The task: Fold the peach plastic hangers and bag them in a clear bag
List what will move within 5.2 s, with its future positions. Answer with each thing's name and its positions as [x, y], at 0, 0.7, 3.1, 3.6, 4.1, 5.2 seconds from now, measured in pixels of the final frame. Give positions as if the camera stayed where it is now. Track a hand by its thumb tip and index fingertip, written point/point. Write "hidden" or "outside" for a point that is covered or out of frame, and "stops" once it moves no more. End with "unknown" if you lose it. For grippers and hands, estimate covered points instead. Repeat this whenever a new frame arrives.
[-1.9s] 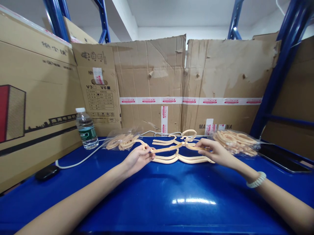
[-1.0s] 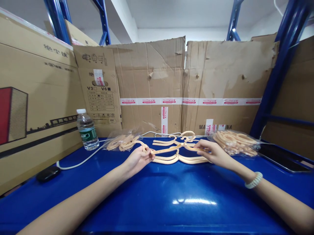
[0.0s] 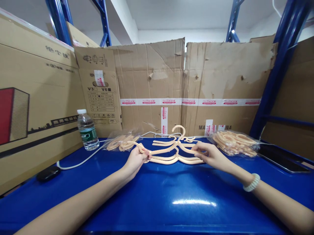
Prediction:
peach plastic hanger: [176, 144] [179, 150] [178, 158] stops
peach hanger extension arm: [140, 148] [143, 156] [140, 159] stops
left hand: [153, 151]/[146, 152] [162, 168]/[168, 167] [164, 175]/[168, 177] [164, 176]/[168, 177] [165, 176]/[172, 178] [170, 175]/[174, 178]
right hand: [194, 152]/[192, 154] [200, 160]/[200, 158] unknown

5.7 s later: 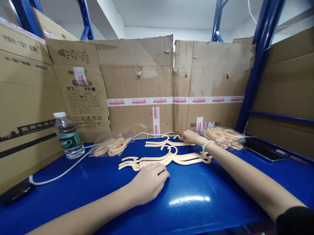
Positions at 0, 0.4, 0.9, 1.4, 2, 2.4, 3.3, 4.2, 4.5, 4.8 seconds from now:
peach plastic hanger: [167, 142] [167, 142] [167, 142] [170, 138] [172, 134] [178, 142] [177, 146] [174, 150] [171, 144] [176, 133]
peach hanger extension arm: [182, 138] [179, 129] [154, 158] [145, 150] [127, 147] [134, 150] [135, 151] [132, 154] [126, 154] [137, 142]
left hand: [163, 178]/[168, 179] [168, 185]/[175, 181] [164, 159]/[163, 165] [157, 149]/[151, 155] [144, 148]/[141, 148] [144, 154]/[139, 156] [144, 156]/[139, 157] [144, 161]/[138, 160] [143, 156]/[136, 157] [150, 161]/[148, 163]
right hand: [182, 139]/[181, 137] [180, 127]/[178, 126] [162, 165]/[166, 166] unknown

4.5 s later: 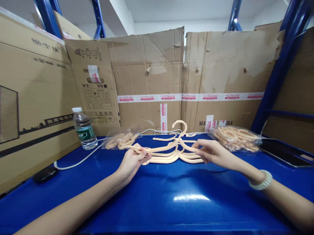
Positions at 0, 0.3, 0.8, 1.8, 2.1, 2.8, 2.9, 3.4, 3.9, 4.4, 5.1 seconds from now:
peach plastic hanger: [179, 157] [179, 157] [179, 157] [179, 157] [182, 152] stops
peach plastic hanger: [179, 141] [184, 130] [180, 161] [182, 156] [183, 154] stops
peach plastic hanger: [178, 154] [178, 154] [178, 154] [178, 154] [181, 149] stops
peach hanger extension arm: [134, 148] [147, 137] [135, 170] [145, 157] stops
left hand: [150, 151]/[144, 151] [157, 156]/[155, 158] [158, 173]/[167, 177] [162, 177]/[166, 163] [163, 180]/[167, 164] [164, 180]/[168, 165] [163, 180]/[168, 165] [159, 172]/[161, 174] [162, 176]/[157, 180] [160, 174]/[164, 177] [170, 171]/[172, 172]
right hand: [195, 152]/[194, 153] [199, 144]/[199, 143] [201, 169]/[201, 168] [194, 161]/[188, 151] [194, 159]/[189, 153] [195, 157]/[188, 149] [194, 156]/[188, 149] [194, 160]/[196, 162] [191, 171]/[198, 170] [190, 168]/[192, 171] [200, 164]/[198, 164]

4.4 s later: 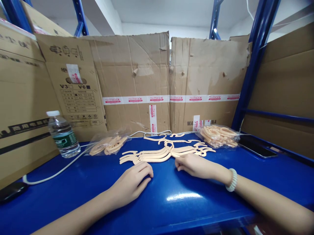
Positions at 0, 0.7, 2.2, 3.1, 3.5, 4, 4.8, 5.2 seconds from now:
peach plastic hanger: [165, 139] [165, 139] [165, 139] [164, 139] [169, 134] [167, 136] [173, 143] [171, 149]
peach hanger extension arm: [180, 134] [180, 134] [172, 129] [136, 142] [136, 145] [123, 147] [132, 149] [127, 151]
left hand: [149, 178]/[153, 180] [159, 174]/[161, 174] [158, 176]/[165, 171] [144, 146]/[140, 148] [146, 146]/[141, 151] [140, 150]/[137, 151] [141, 153]/[137, 155] [140, 155]/[135, 157]
right hand: [179, 168]/[180, 171] [187, 163]/[186, 164] [171, 131]/[172, 131] [176, 140]/[175, 141] [181, 134]/[181, 136] [187, 142]/[186, 141] [188, 145]/[187, 147] [187, 149]/[185, 150]

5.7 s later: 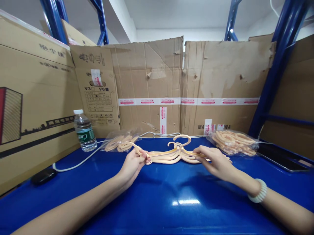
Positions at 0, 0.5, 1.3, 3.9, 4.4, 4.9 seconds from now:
peach plastic hanger: [181, 148] [184, 134] [181, 162] [181, 156] stops
peach hanger extension arm: [137, 148] [143, 140] [136, 173] [142, 158] stops
left hand: [150, 153]/[144, 154] [155, 153]/[150, 156] [167, 188]/[177, 183] [166, 184]/[169, 171] stops
right hand: [197, 157]/[194, 157] [197, 150]/[195, 149] [202, 170]/[203, 171] unknown

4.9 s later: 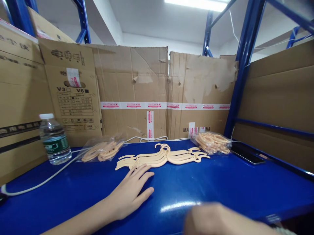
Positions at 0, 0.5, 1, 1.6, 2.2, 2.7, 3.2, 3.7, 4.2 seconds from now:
peach plastic hanger: [166, 155] [162, 152] [161, 147] stops
peach plastic hanger: [167, 157] [163, 154] [161, 149] stops
peach plastic hanger: [168, 160] [164, 157] [161, 152] [161, 152] [161, 152] [161, 152] [162, 153] [163, 153] [169, 133]
peach plastic hanger: [164, 153] [161, 150] [160, 146] stops
peach plastic hanger: [163, 151] [159, 148] [158, 144] stops
peach hanger extension arm: [128, 161] [126, 160] [127, 152] stops
peach hanger extension arm: [128, 163] [126, 162] [127, 154] stops
peach hanger extension arm: [127, 166] [124, 165] [125, 157] [128, 156] [128, 156] [128, 156] [129, 157] [129, 158] [136, 141]
left hand: [152, 189]/[155, 175] [149, 179]/[148, 162] [143, 169]/[145, 155] [141, 174]/[147, 170] [141, 174]/[148, 170] [141, 174]/[148, 171] [141, 175]/[148, 171] [144, 176]/[151, 171] [137, 159]/[136, 154]

